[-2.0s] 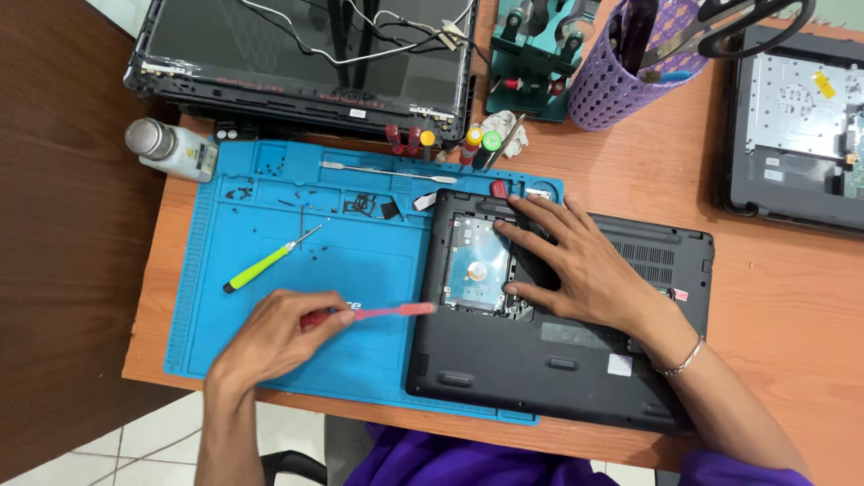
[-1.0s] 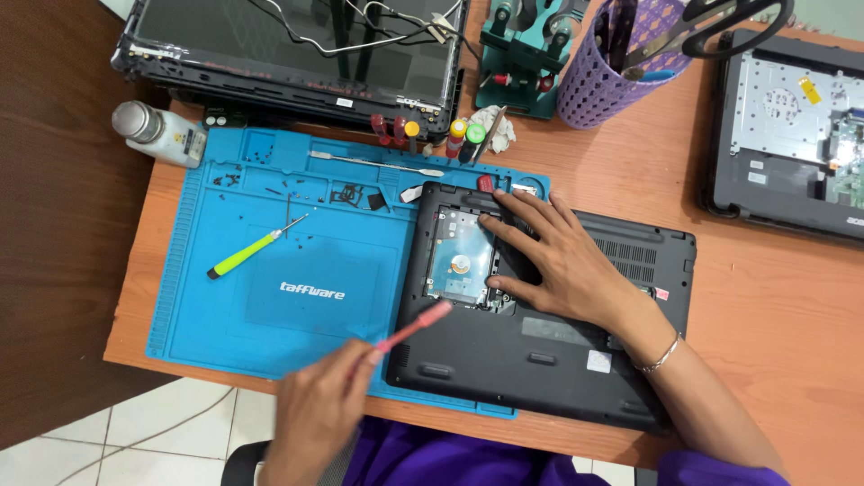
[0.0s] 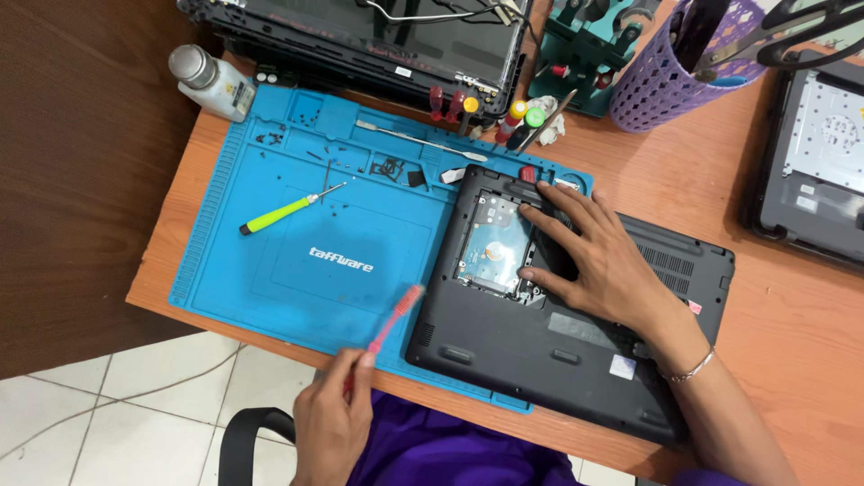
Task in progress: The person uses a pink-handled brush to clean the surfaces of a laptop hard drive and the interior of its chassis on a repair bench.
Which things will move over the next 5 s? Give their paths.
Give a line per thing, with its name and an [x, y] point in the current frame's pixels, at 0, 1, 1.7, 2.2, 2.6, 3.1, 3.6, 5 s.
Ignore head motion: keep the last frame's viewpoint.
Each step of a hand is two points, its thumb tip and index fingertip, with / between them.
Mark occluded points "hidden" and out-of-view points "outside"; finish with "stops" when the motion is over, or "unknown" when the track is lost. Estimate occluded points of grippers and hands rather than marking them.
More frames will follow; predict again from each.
pink toothbrush: [382, 335] [397, 321] [401, 337] [399, 319] [401, 300] [405, 278] [418, 256] [438, 206]
left hand: [368, 357]/[366, 360] [383, 346]/[382, 352] [386, 361]/[385, 368] [382, 344]/[381, 347] [386, 322]/[385, 327] [390, 300]/[389, 305] [404, 275]/[404, 291] [424, 223]/[421, 242]

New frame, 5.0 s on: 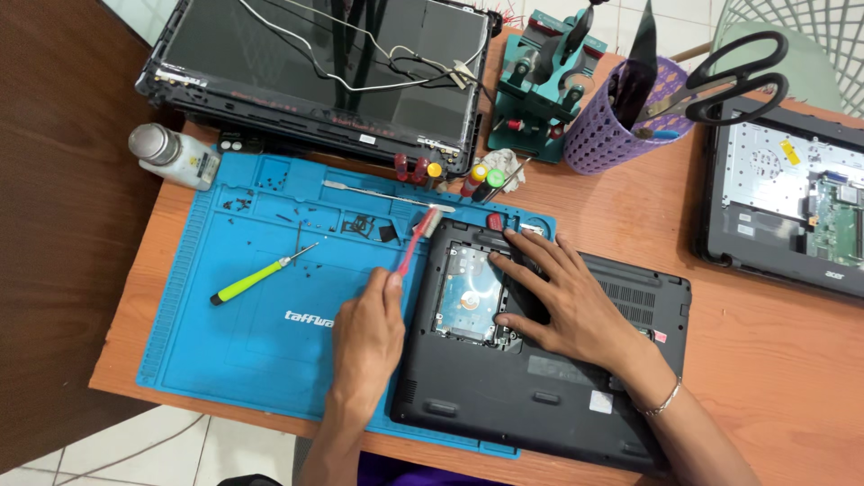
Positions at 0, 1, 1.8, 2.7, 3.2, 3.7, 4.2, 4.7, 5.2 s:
pink toothbrush: [406, 259] [381, 328] [379, 344] [363, 357] [370, 350] [371, 348] [367, 338] [369, 329] [387, 326]
left hand: [394, 278]/[393, 295] [363, 349]/[367, 358] [360, 367]/[359, 372] [340, 372]/[335, 376] [346, 369]/[340, 366] [355, 360]/[331, 364] [345, 350]/[329, 352] [346, 340]/[333, 345] [367, 336]/[354, 339]

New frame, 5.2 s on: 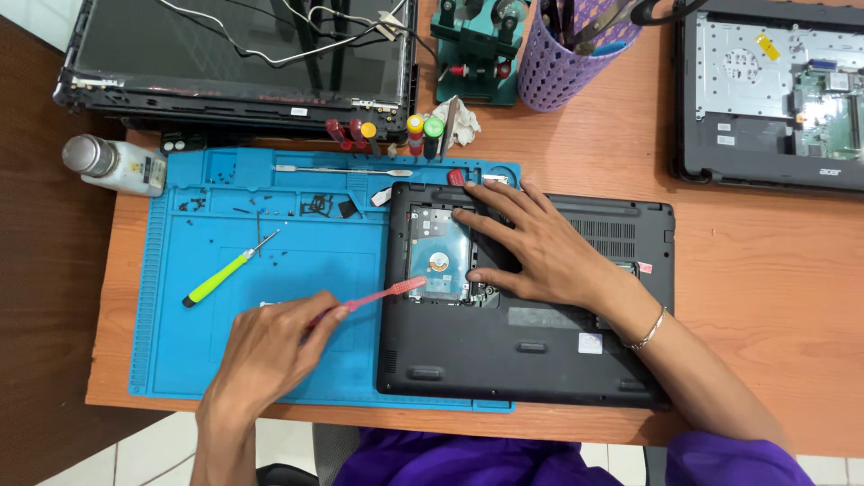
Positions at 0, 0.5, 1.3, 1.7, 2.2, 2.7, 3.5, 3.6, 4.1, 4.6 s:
pink toothbrush: [363, 301] [387, 305] [375, 303] [388, 303] [388, 298] [344, 299] [334, 294] [335, 296] [344, 254] [345, 241]
left hand: [343, 314]/[332, 319] [371, 308]/[357, 313] [361, 307]/[341, 309] [377, 308]/[360, 306] [372, 303]/[359, 300] [334, 306]/[311, 307] [324, 302]/[303, 302] [326, 304]/[302, 304] [330, 256]/[312, 264] [327, 249]/[311, 257]
right hand: [470, 281]/[457, 211] [477, 279]/[464, 208] [496, 280]/[483, 207] stops

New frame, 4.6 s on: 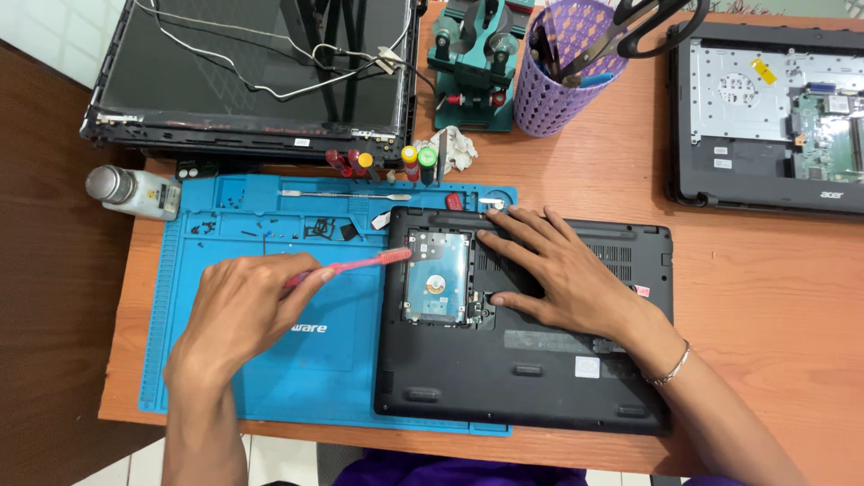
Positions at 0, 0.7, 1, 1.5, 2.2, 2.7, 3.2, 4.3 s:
pink toothbrush: [346, 266] [353, 241] [347, 242] [350, 240] [349, 237] [351, 247] [371, 236] [399, 250]
left hand: [328, 274]/[313, 281] [332, 249]/[315, 255] [326, 254]/[316, 256] [327, 255]/[320, 261] [324, 253]/[317, 261] [331, 264]/[323, 273] [354, 247]/[342, 258] [383, 259]/[368, 268]

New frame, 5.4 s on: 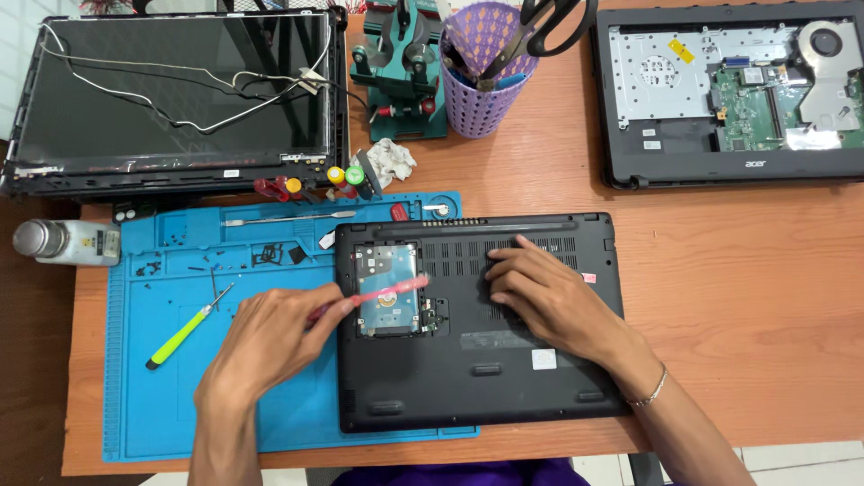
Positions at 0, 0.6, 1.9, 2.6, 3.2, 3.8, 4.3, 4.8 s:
pink toothbrush: [367, 297] [385, 318] [425, 302] [422, 286] [426, 258] [403, 240] [402, 240] [419, 233]
left hand: [349, 303]/[331, 315] [361, 328]/[339, 338] [406, 312]/[382, 321] [402, 294]/[383, 302] [408, 267]/[392, 270] [383, 252]/[369, 256] [386, 250]/[375, 251] [404, 238]/[387, 244]
right hand: [496, 303]/[497, 290] [490, 330]/[483, 271] [519, 350]/[511, 253] stops

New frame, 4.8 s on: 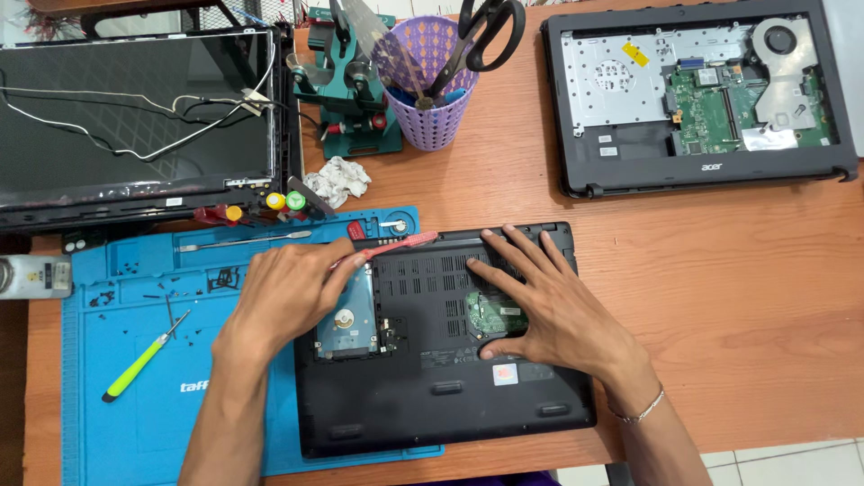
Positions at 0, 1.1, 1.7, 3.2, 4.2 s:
pink toothbrush: [377, 251] [380, 244] [377, 245] [374, 245] [359, 254]
left hand: [360, 258]/[345, 263] [364, 249]/[355, 247] [365, 251]/[350, 257] [360, 253]/[345, 253] [339, 262]/[326, 271]

